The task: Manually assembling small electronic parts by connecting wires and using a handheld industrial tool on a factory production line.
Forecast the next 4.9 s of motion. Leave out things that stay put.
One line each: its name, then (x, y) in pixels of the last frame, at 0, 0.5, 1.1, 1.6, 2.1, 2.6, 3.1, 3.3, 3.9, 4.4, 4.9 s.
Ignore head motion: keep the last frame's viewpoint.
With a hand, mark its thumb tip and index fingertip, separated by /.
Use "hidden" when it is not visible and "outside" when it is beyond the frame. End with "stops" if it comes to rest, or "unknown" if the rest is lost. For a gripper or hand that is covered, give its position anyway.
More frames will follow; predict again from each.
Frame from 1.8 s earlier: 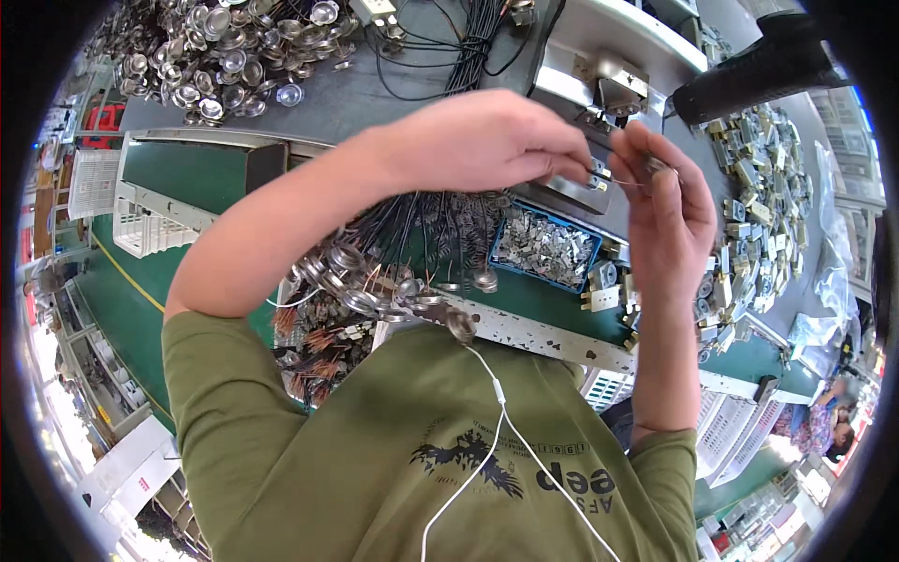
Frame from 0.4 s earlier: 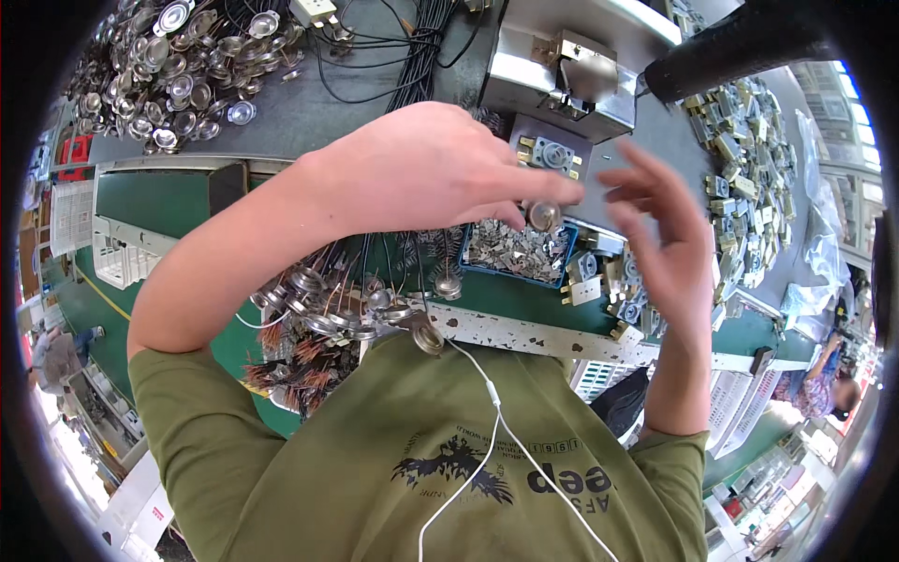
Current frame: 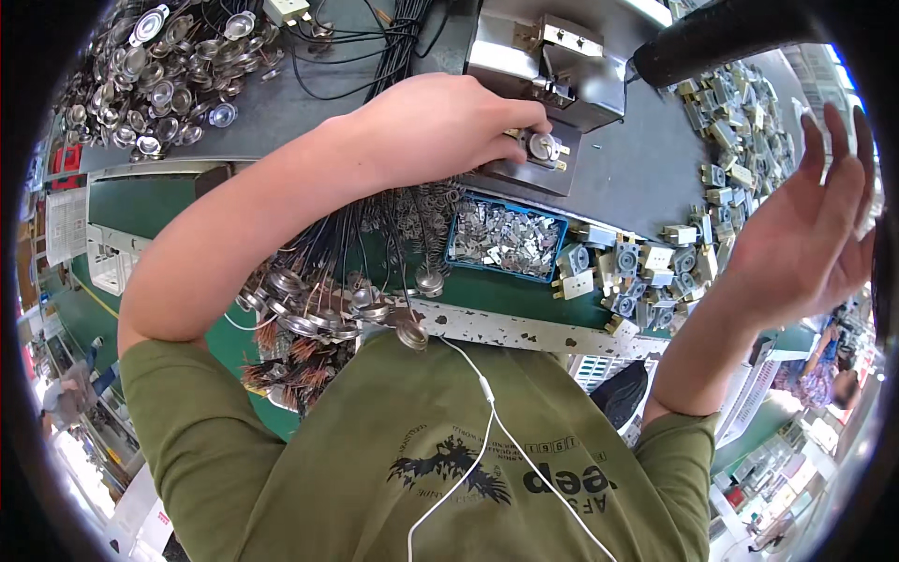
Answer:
black electric screwdriver: (719, 35) (754, 119) (744, 54) (726, 21) (705, 42) (720, 122) (710, 106) (700, 108) (703, 134) (749, 80) (753, 58)
left hand: (516, 158)/(532, 133) (512, 155)/(520, 131) (502, 151)/(515, 138) (505, 152)/(516, 140) (511, 157)/(537, 131) (516, 158)/(525, 129) (516, 157)/(527, 131) (515, 155)/(528, 132) (518, 225)/(519, 222) (512, 255)/(522, 246) (504, 250)/(516, 241)

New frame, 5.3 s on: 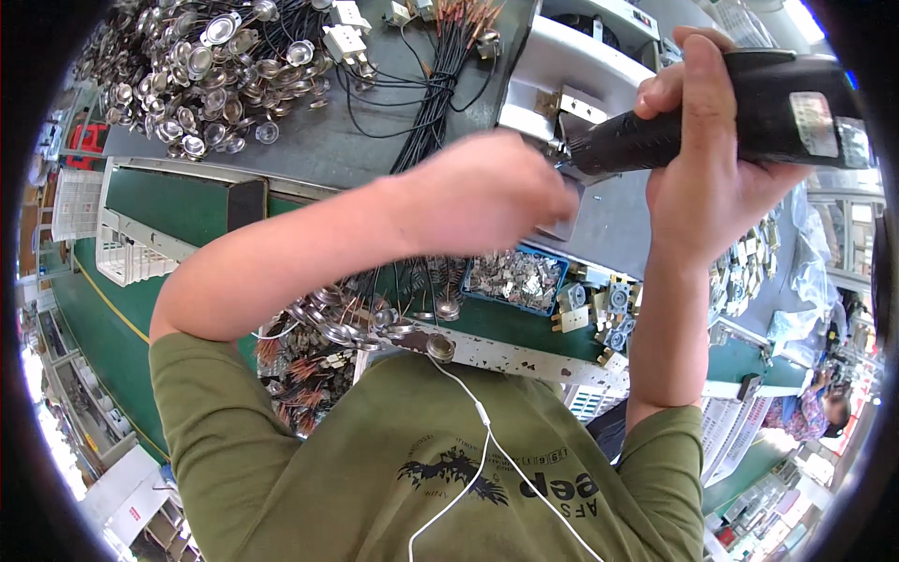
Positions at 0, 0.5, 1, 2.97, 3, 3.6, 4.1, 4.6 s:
black electric screwdriver: (723, 124) (715, 179) (696, 136) (718, 94) stops
thermostat switch body with brass tabs: (549, 200) (554, 205) (553, 205) (545, 225) (545, 224) hidden hidden hidden
round metal capsule with black lead: (551, 197) (551, 199) (548, 199) (540, 220) (540, 219) hidden hidden hidden
thermostat switch body with brass tabs: hidden hidden hidden hidden hidden (704, 220) (697, 224) (627, 223)
left hand: (534, 222)/(538, 217) (523, 208)/(521, 201) (514, 204)/(519, 199) (509, 226)/(537, 212) (510, 225)/(539, 212) (375, 21)/outside (458, 197)/(460, 181) (483, 189)/(492, 174)
right hand: (699, 46)/(699, 35) (685, 94)/(694, 80) (595, 83)/(632, 59) (746, 198)/(839, 224) (757, 239)/(851, 279) (708, 232)/(709, 204) (704, 242)/(704, 215) (645, 240)/(657, 202)

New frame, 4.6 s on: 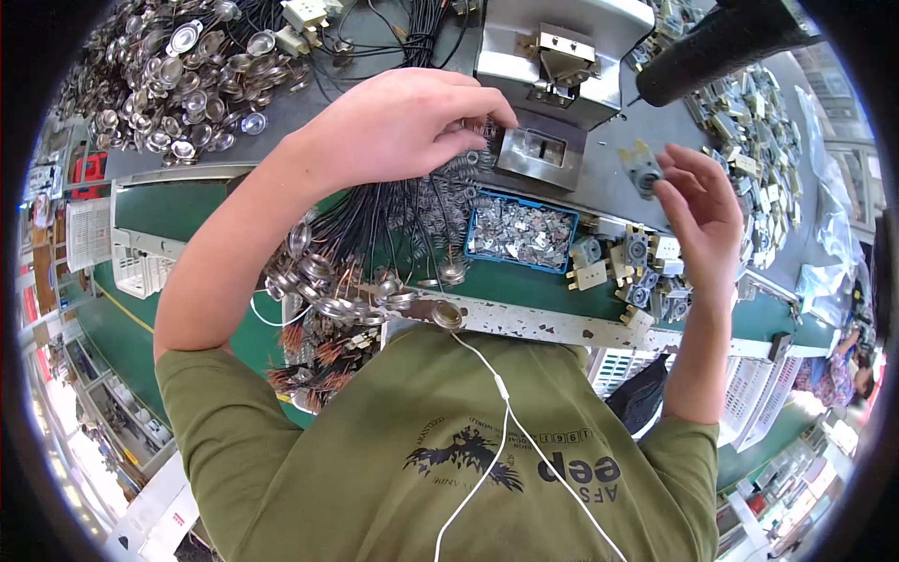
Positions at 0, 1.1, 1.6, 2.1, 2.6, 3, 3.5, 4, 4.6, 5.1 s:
thermostat switch body with brass tabs: (641, 170) (552, 148) stops
round metal capsule with black lead: (452, 273) (452, 273) (534, 271) (573, 260) (608, 249) (617, 241) (609, 190) (595, 167) (625, 142) (623, 158)
left hand: (478, 143)/(486, 127) (410, 100)/(423, 79) (417, 98)/(429, 83) (504, 118)/(519, 101) (542, 153)/(546, 142) (553, 179)/(572, 154) (515, 174)/(541, 169) (525, 162)/(522, 148) (516, 162)/(532, 157) (501, 161)/(512, 161)
right hand: (661, 187)/(670, 146) (472, 222)/(484, 203) (512, 206)/(488, 203) (581, 219)/(563, 191) (568, 244)/(574, 196) (587, 253)/(604, 203) (595, 202)/(592, 159) (603, 169)/(580, 137) (655, 154)/(626, 118) (605, 163)/(587, 151)

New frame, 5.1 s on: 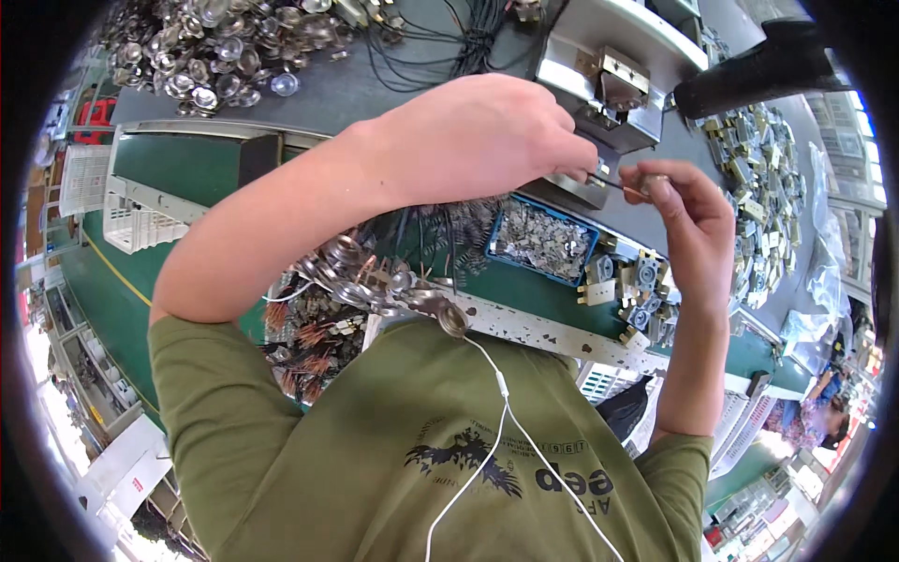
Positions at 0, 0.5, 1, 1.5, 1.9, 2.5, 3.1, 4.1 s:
black electric screwdriver: (754, 74) (754, 74) (754, 74) (754, 74) (754, 74) (754, 74) (783, 150) (766, 66)
round metal capsule with black lead: (653, 185) (643, 165) (601, 199) (587, 199) (550, 230) (586, 159) stops
left hand: (541, 168)/(551, 169) (544, 170)/(556, 166) (539, 165)/(543, 161) (558, 200)/(536, 169) (527, 229)/(539, 211) (559, 169)/(573, 146) (568, 171)/(566, 147) (563, 174)/(580, 149)
right hand: (637, 187)/(620, 173) (643, 164)/(625, 143) (608, 184)/(593, 171) (587, 214)/(581, 176) (594, 212)/(612, 145) unknown

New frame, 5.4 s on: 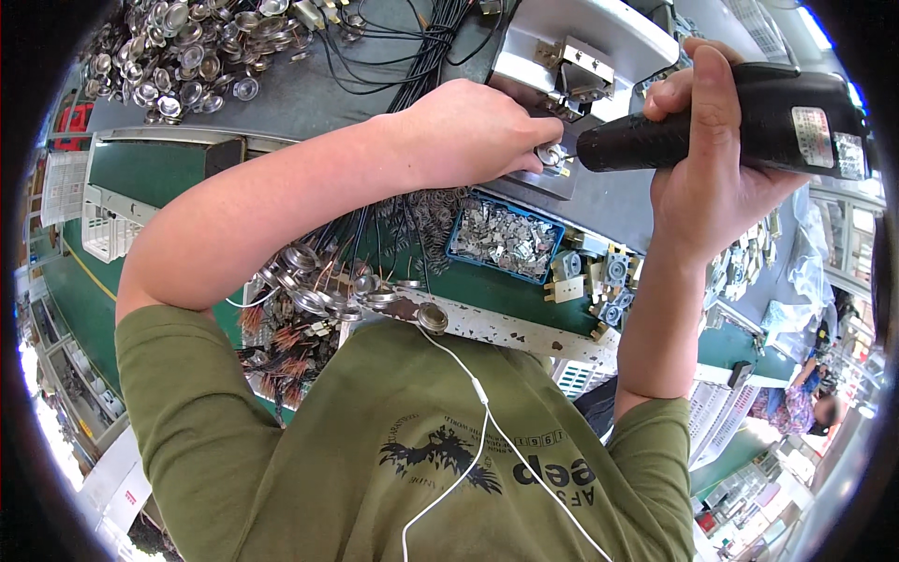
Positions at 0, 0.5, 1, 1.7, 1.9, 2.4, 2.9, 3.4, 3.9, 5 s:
black electric screwdriver: (723, 126) (726, 130) (716, 124) (724, 178) (720, 158) (761, 114) (758, 108) (750, 64) (768, 160) (692, 78)
left hand: (530, 168)/(536, 141) (533, 168)/(531, 140) (535, 166)/(535, 139) (540, 179)/(558, 163) (511, 237)/(501, 235) (508, 248)/(506, 242) (512, 255)/(517, 243) (520, 237)/(533, 237) (526, 168)/(519, 154) (519, 159)/(514, 132)
right hand: (702, 51)/(709, 46) (707, 62)/(718, 55) (683, 54)/(690, 51) (796, 152)/(787, 114) (792, 128)/(789, 92) (777, 38)/(790, 48) (755, 29)/(807, 66) unknown

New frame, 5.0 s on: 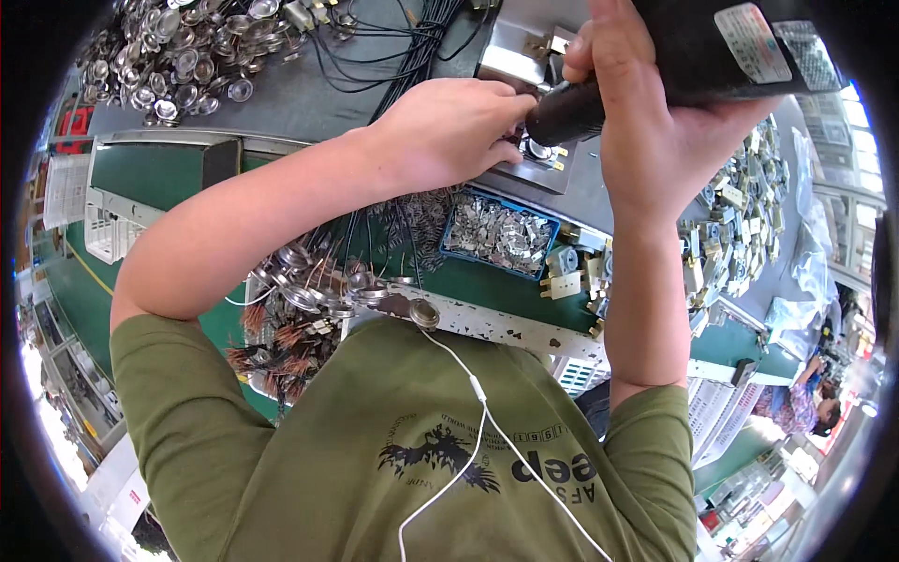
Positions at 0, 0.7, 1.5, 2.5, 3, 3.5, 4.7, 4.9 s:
black electric screwdriver: (681, 63) (760, 94) (705, 41) stops
thermostat switch body with brass tabs: hidden hidden hidden (700, 191) (695, 176) (603, 164) (535, 149) (535, 149)
left hand: (514, 154)/(508, 127) (523, 170)/(546, 146) (500, 170)/(529, 152) outside (439, 90)/(441, 86) (430, 91)/(437, 73) (413, 96)/(430, 74) (396, 85)/(418, 61)

